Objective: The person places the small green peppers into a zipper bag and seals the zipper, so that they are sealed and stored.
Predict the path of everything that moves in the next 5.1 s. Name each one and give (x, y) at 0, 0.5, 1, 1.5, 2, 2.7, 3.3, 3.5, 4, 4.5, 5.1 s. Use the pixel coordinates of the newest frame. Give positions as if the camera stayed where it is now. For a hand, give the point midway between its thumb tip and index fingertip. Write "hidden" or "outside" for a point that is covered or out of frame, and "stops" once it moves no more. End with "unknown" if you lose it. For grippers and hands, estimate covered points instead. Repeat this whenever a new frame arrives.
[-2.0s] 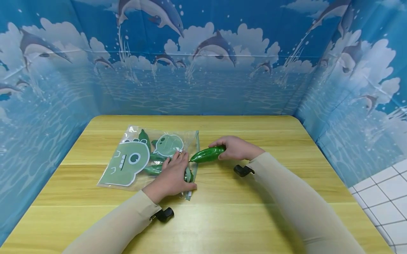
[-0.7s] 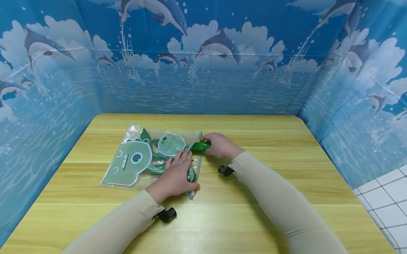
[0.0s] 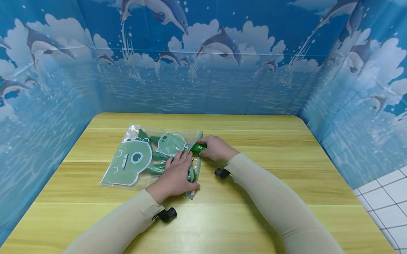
small green pepper: (193, 149) (193, 149) (193, 149) (191, 149) (193, 149) (189, 149) (186, 149) (184, 149) (183, 149) (180, 148) (175, 146)

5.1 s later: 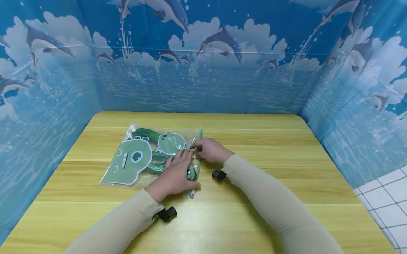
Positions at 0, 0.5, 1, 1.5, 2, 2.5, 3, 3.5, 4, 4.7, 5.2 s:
right hand: (199, 151) (198, 152) (198, 152) (201, 152) (205, 151) (208, 149) (212, 147) (214, 149) (215, 151) (216, 152) unknown

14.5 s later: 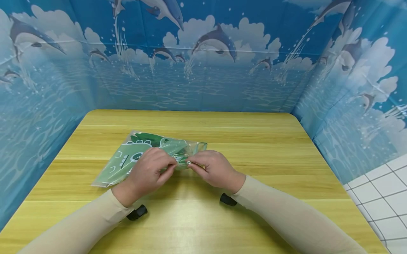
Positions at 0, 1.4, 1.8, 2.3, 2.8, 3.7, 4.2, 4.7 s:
right hand: (193, 165) (196, 164) (197, 163) (198, 162) (199, 162) (201, 161) stops

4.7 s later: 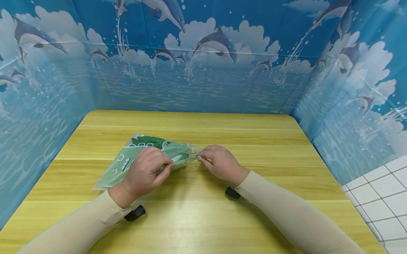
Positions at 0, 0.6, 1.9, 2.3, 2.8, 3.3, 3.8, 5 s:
right hand: (204, 160) (205, 159) (207, 157) (208, 157) (209, 157) (210, 157) stops

